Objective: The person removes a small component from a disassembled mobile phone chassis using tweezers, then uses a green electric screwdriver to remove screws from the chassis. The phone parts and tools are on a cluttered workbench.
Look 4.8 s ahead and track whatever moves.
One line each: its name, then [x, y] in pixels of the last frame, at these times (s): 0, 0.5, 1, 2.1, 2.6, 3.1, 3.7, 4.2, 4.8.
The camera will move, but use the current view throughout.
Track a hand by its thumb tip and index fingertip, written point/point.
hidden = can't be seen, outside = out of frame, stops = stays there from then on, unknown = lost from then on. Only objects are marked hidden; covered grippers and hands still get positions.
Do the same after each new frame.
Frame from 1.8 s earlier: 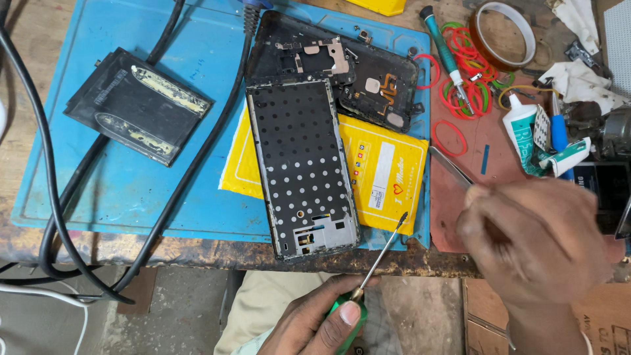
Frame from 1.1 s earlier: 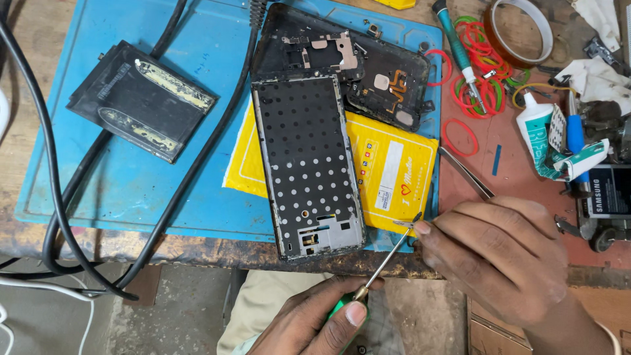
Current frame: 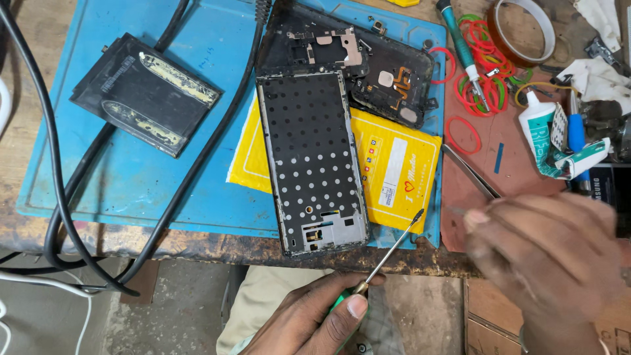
green electric rotary tool with metal shaft: [347, 300] [349, 302] [347, 300] hidden hidden outside [358, 345] [438, 311] [402, 316]
small metal scalpel blade: [458, 211] [457, 209] [456, 207] [506, 160] stops
left hand: [356, 298]/[373, 283] [362, 300]/[375, 287] [359, 299]/[376, 292] outside outside outside outside [351, 216]/[223, 136] [352, 199]/[222, 90]
right hand: [468, 212]/[475, 209] [480, 199]/[493, 201] [462, 213]/[471, 220] outside/[424, 339] outside outside [377, 322]/[363, 293] outside/[413, 293] outside/[388, 300]

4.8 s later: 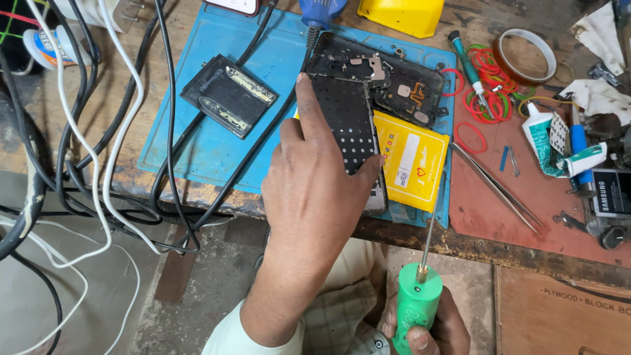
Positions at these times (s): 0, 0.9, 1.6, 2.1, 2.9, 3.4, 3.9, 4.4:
green electric rotary tool with metal shaft: [420, 288] [462, 253] [443, 236] [444, 232] [445, 235] [447, 239] [446, 239] [480, 204]
black phone chassis with dot pattern: [345, 143] [290, 103] [254, 101] [255, 99] [258, 102] [252, 103] [256, 102] [240, 91]
left hand: [375, 163]/[292, 73] [216, 96]/[307, 64] [194, 126]/[295, 74] [198, 125]/[303, 83] [201, 128]/[313, 79] [197, 130]/[306, 77] [201, 126]/[310, 88] [193, 125]/[292, 76]
right hand: [416, 328]/[407, 279] [456, 284]/[463, 240] [446, 262]/[465, 209] [452, 262]/[470, 217] [447, 265]/[466, 223] [448, 271]/[467, 230] [448, 274]/[462, 231] [516, 279]/[462, 214]

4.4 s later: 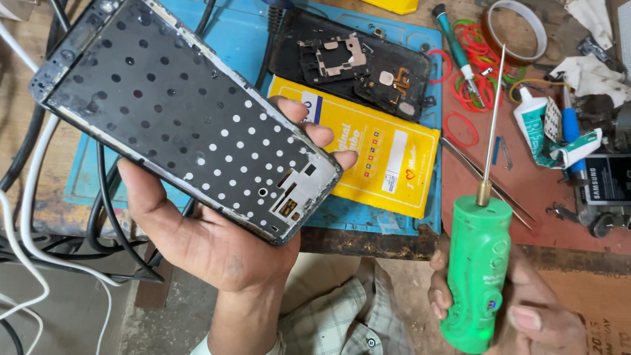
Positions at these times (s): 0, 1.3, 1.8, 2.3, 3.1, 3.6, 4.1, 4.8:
green electric rotary tool with metal shaft: [481, 223] [443, 248] [440, 246] stops
black phone chassis with dot pattern: [189, 118] [203, 132] [209, 132] [207, 132] [206, 130] [206, 131] [219, 129] [209, 131]
left hand: [128, 175]/[250, 101] [134, 174]/[261, 111] [137, 170]/[261, 113] [140, 166]/[263, 119] [125, 182]/[260, 119] [132, 177]/[265, 117] [141, 186]/[274, 117] [138, 193]/[267, 118]
right hand: [527, 316]/[461, 230] [453, 296]/[468, 231] [458, 290]/[468, 231] [451, 281]/[470, 231] [459, 284]/[463, 228] [453, 281]/[465, 226] stops

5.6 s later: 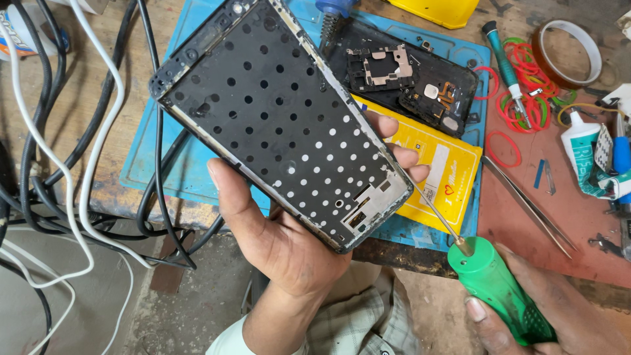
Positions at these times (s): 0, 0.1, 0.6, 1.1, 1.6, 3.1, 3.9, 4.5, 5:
black phone chassis with dot pattern: [284, 122] [287, 123] [289, 122] [301, 122] [307, 135] [291, 136] [264, 136] [260, 133] [278, 137]
left hand: [208, 173]/[345, 124] [210, 174]/[344, 118] [208, 169]/[351, 115] [219, 165]/[363, 128] [230, 167]/[363, 128] [211, 176]/[347, 123] [189, 173]/[313, 124] [184, 180]/[314, 126] [198, 170]/[338, 119]
right hand: [483, 302]/[502, 245] [478, 306]/[498, 249] [476, 305]/[494, 248] [482, 304]/[497, 250] [476, 305]/[488, 251] [477, 305]/[495, 250] stops

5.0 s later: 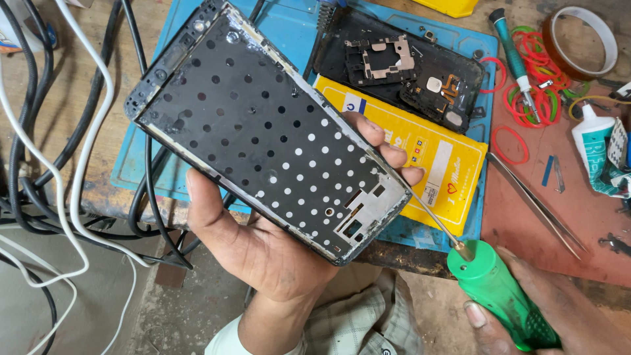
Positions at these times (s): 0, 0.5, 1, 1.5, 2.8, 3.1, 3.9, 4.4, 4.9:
green electric rotary tool with metal shaft: [474, 263] [472, 264] [469, 266] [471, 266] [464, 267] [418, 284] [414, 279] [474, 259] [495, 250]
black phone chassis with dot pattern: [269, 135] [252, 136] [240, 134] [237, 138] [235, 185] [230, 206] [218, 212] [237, 183] [250, 168]
left hand: [185, 171]/[332, 115] [163, 176]/[300, 106] [153, 177]/[291, 107] [152, 197]/[294, 108] [128, 265]/[259, 152] [125, 279]/[235, 166] [127, 286]/[229, 169] [122, 255]/[256, 142] [132, 228]/[281, 134]
right hand: [478, 305]/[496, 248] [477, 302]/[505, 251] [476, 302]/[503, 253] [475, 305]/[497, 251] [469, 310]/[484, 255] [424, 328]/[422, 271] [419, 328]/[421, 269] [480, 302]/[510, 247] [498, 287]/[534, 242]

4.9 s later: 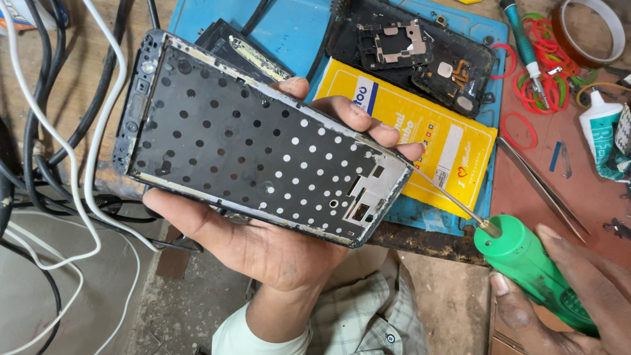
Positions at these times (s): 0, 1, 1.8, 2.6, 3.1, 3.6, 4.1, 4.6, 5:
green electric rotary tool with metal shaft: [503, 240] [500, 237] [438, 285] [411, 288] [411, 285] [395, 290] [409, 287] [409, 287] [418, 283]
black phone chassis with dot pattern: [265, 145] [273, 142] [240, 196] [231, 212] [230, 210] [227, 218] [228, 213] [235, 207] [236, 200]
left hand: [145, 202]/[298, 110] [153, 196]/[307, 121] [129, 290]/[257, 142] [154, 303]/[247, 169] [155, 307]/[248, 172] [152, 309]/[244, 165] [165, 306]/[246, 178] [151, 299]/[251, 162] [137, 297]/[259, 154]
right hand: [505, 276]/[543, 231] [498, 271]/[540, 230] [440, 338]/[430, 278] [423, 337]/[434, 266] [418, 336]/[433, 262] [400, 346]/[416, 267] [421, 343]/[431, 266] [409, 336]/[429, 260] [420, 324]/[435, 255]

